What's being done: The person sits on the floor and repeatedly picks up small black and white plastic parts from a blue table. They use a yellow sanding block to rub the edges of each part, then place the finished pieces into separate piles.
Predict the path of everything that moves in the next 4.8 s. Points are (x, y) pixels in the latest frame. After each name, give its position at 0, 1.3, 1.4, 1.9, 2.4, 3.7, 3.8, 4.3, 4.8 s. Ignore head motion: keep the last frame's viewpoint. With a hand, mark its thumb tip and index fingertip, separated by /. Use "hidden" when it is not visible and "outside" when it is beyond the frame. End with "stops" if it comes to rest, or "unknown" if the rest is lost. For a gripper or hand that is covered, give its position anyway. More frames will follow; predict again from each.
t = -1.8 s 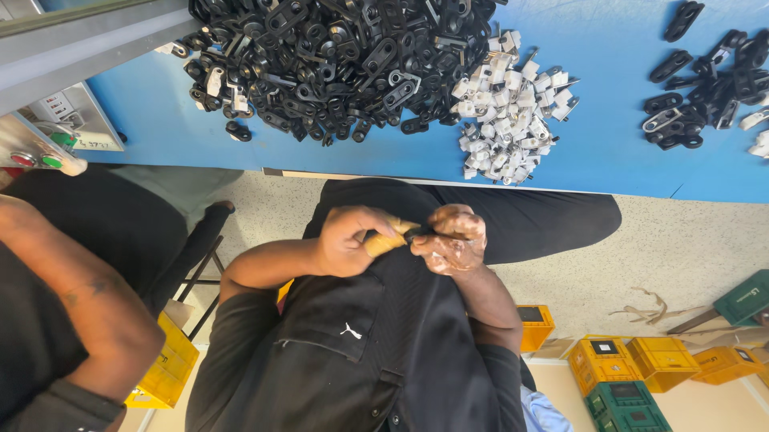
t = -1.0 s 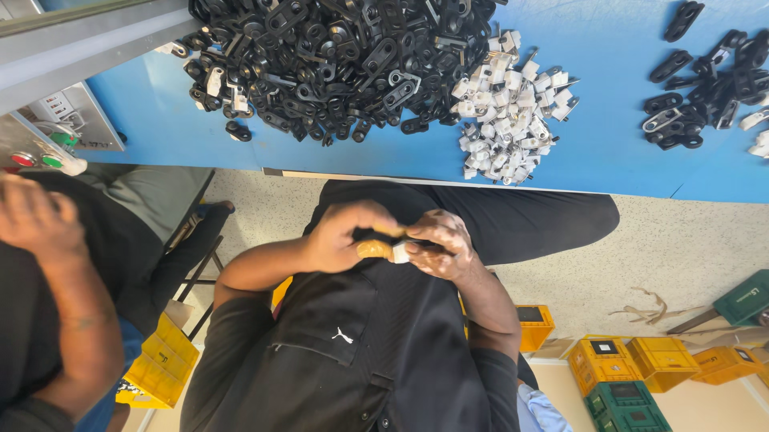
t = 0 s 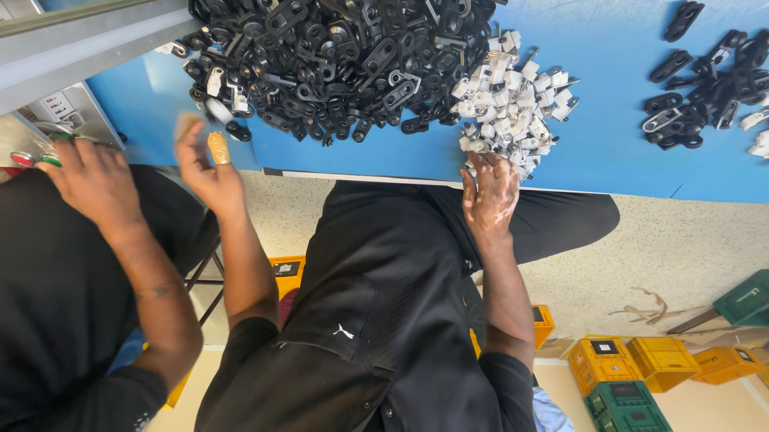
black plastic link: (415, 125) (402, 187) (406, 193) (404, 223) (411, 231) (411, 234) (399, 234) (400, 234) (403, 221)
white plastic block with screw: hidden (429, 246) (424, 247) (421, 224) (420, 238) (422, 251) (403, 252) (396, 249) (403, 234)
left hand: (224, 140)/(207, 132) (394, 181)/(408, 169) (397, 186)/(412, 176) (401, 208)/(415, 208) (411, 247)/(412, 228) (390, 260)/(386, 234) (392, 254)/(389, 221) (388, 242)/(379, 228) (389, 233)/(397, 204)
right hand: (464, 168)/(473, 152) (432, 253)/(425, 240) (430, 260)/(423, 240) (420, 221)/(430, 225) (420, 240)/(431, 231) (403, 248)/(418, 236) (392, 241)/(406, 232) (387, 245)/(410, 243) (390, 233)/(413, 230)

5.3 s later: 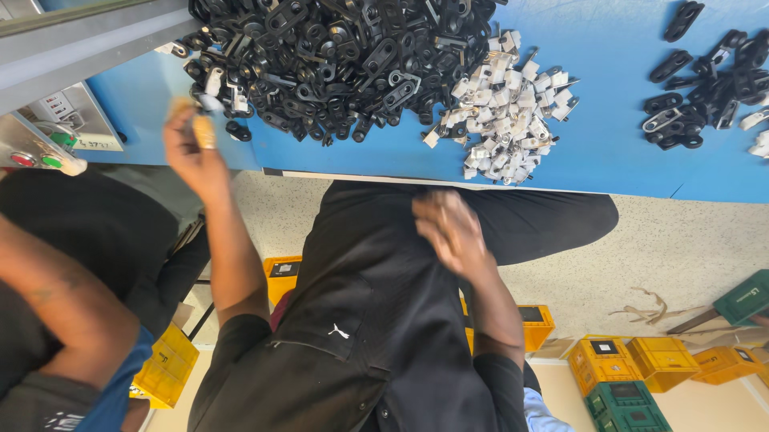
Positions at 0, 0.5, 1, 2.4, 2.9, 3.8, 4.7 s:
black plastic link: (202, 106) (124, 77) (124, 77) (124, 77) (124, 77) (124, 77) hidden
black plastic link: hidden hidden hidden (402, 225) (417, 233) (413, 242) (390, 230)
white plastic block with screw: hidden hidden hidden (415, 216) (425, 242) (428, 249) (398, 247)
left hand: (207, 119)/(196, 112) (412, 169)/(419, 153) (421, 135)/(434, 112) (401, 210)/(414, 208) (413, 251)/(415, 236) (398, 262)/(404, 231) (384, 236)/(378, 223)
right hand: (421, 229)/(418, 216) (448, 311)/(438, 299) (467, 165)/(459, 144) (409, 221)/(420, 222) (417, 242)/(430, 228) (416, 249)/(434, 244) (389, 251)/(418, 241)

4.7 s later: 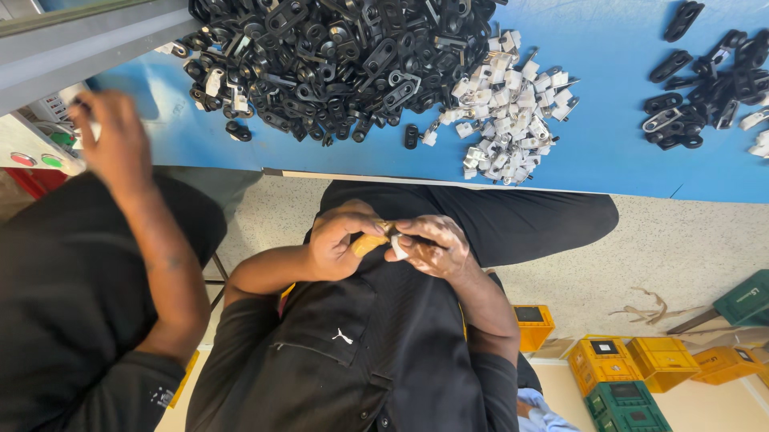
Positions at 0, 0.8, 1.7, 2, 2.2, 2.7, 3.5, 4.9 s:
black plastic link: (392, 230) (338, 165) hidden hidden hidden hidden hidden hidden
white plastic block with screw: (399, 247) (350, 172) hidden hidden hidden hidden hidden hidden
black plastic link: (411, 137) (411, 137) (411, 135) (431, 170) (443, 188) (398, 226) hidden (354, 252)
white plastic block with screw: (430, 138) (430, 138) (452, 196) (470, 207) (470, 208) (437, 213) (381, 222) (361, 265)
left hand: (385, 237)/(380, 224) (347, 183)/(336, 168) (402, 149)/(405, 137) (427, 163)/(436, 153) (433, 180)/(449, 170) (397, 216)/(409, 210) (365, 229)/(361, 205) (351, 258)/(340, 245)
right hand: (390, 251)/(419, 242) (399, 203)/(412, 187) (459, 197)/(462, 182) (476, 212)/(481, 198) (466, 214)/(473, 202) (408, 225)/(419, 235) (370, 240)/(380, 215) (344, 274)/(369, 258)

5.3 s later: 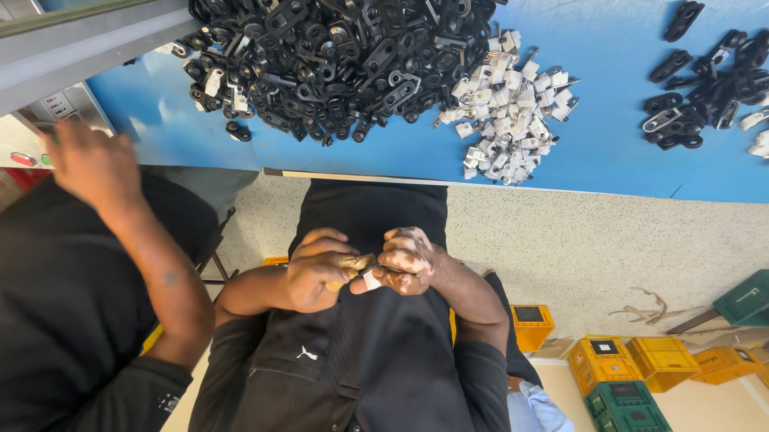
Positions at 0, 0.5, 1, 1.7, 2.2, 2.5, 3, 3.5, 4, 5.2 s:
black plastic link: (370, 263) (286, 155) (239, 126) stops
white plastic block with screw: (373, 280) (298, 154) (246, 122) stops
black plastic link: hidden hidden hidden (358, 224) (355, 215) (356, 213) (361, 232) (359, 245) (366, 241) (367, 248)
white plastic block with screw: hidden hidden hidden (402, 216) (398, 228) (412, 244) (371, 229) (366, 249) (376, 247) (375, 263)
left hand: (356, 275)/(343, 267) (286, 160)/(280, 157) (331, 150)/(330, 134) (345, 226)/(355, 212) (340, 217)/(351, 205) (342, 217)/(356, 197) (355, 230)/(371, 215) (357, 245)/(357, 243) (365, 255)/(356, 227) (364, 263)/(359, 244)
right hand: (367, 271)/(386, 271) (397, 173)/(416, 157) (465, 132)/(463, 123) (419, 233)/(403, 222) (409, 253)/(383, 236) (421, 250)/(404, 236) (371, 235)/(378, 234) (368, 247)/(379, 235) (371, 256)/(372, 234) (372, 257)/(388, 258)

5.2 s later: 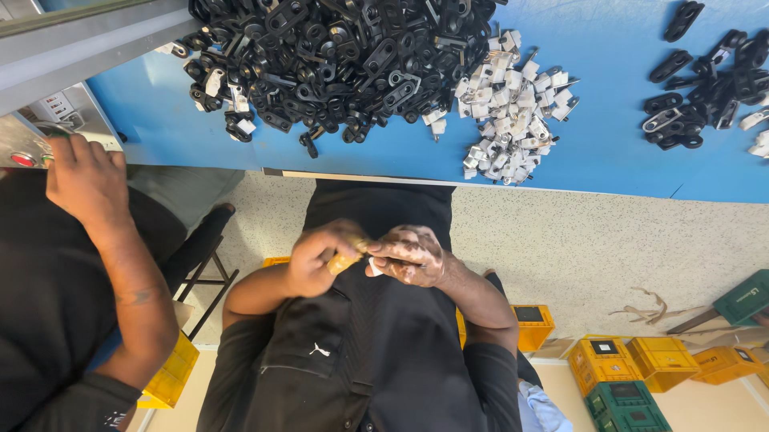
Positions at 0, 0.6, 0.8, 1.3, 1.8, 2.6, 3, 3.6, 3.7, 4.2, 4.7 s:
black plastic link: (367, 251) (376, 246) (377, 245) (373, 228) (366, 183) hidden hidden hidden hidden hidden hidden
white plastic block with screw: (375, 266) (377, 260) (381, 260) (377, 243) (374, 199) (221, 103) stops
black plastic link: hidden hidden hidden hidden hidden hidden hidden (354, 227) (360, 228) (371, 222) (373, 242)
white plastic block with screw: (439, 126) (439, 126) (439, 126) (439, 126) (439, 126) (402, 216) (397, 198) (365, 220) (367, 223) (378, 234) (386, 248)
left hand: (364, 266)/(358, 248) (366, 254)/(357, 248) (366, 256)/(361, 235) (360, 241)/(358, 215) (358, 188)/(352, 171) (348, 145)/(351, 132) (354, 147)/(356, 130) (352, 220)/(365, 208) (354, 232)/(363, 209) (360, 243)/(356, 205) (362, 256)/(351, 231)
right hand: (371, 260)/(387, 261) (369, 262)/(390, 253) (372, 258)/(391, 252) (365, 245)/(384, 234) (383, 208)/(376, 192) (412, 236)/(404, 209) (397, 208)/(400, 193) (371, 235)/(379, 235) (370, 232)/(376, 230) (370, 238)/(391, 235) (371, 266)/(395, 244)

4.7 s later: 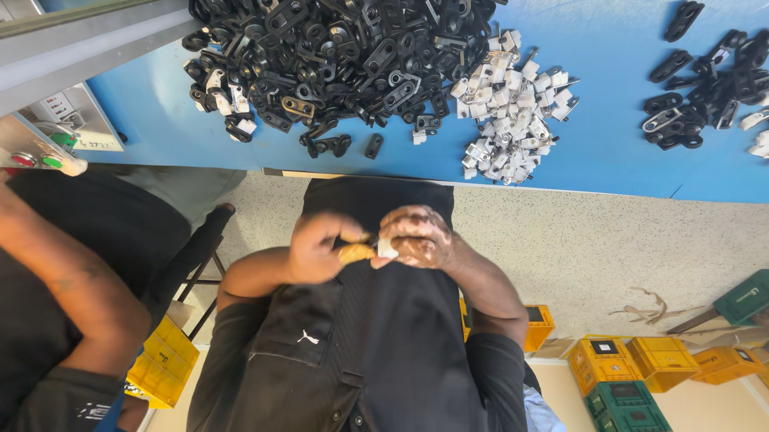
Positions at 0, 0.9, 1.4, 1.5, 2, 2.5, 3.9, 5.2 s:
black plastic link: (374, 241) (343, 246) (349, 244) (347, 243) (351, 224) (343, 229) (196, 101) hidden
white plastic block with screw: (387, 247) (355, 263) (354, 262) (354, 262) (368, 243) hidden (200, 93) hidden
black plastic link: (341, 145) (341, 145) (341, 145) (341, 145) (341, 145) (341, 145) (341, 145) (343, 236)
left hand: (363, 256)/(352, 230) (335, 261)/(330, 250) (338, 254)/(337, 229) (339, 260)/(343, 228) (337, 238)/(347, 213) (336, 247)/(327, 228) (216, 132)/(191, 125) (343, 230)/(349, 217)
right hand: (372, 265)/(396, 243) (358, 254)/(378, 263) (356, 259)/(361, 258) (351, 257)/(362, 255) (348, 250)/(354, 230) (355, 252)/(352, 228) (430, 152)/(441, 133) (360, 239)/(356, 231)

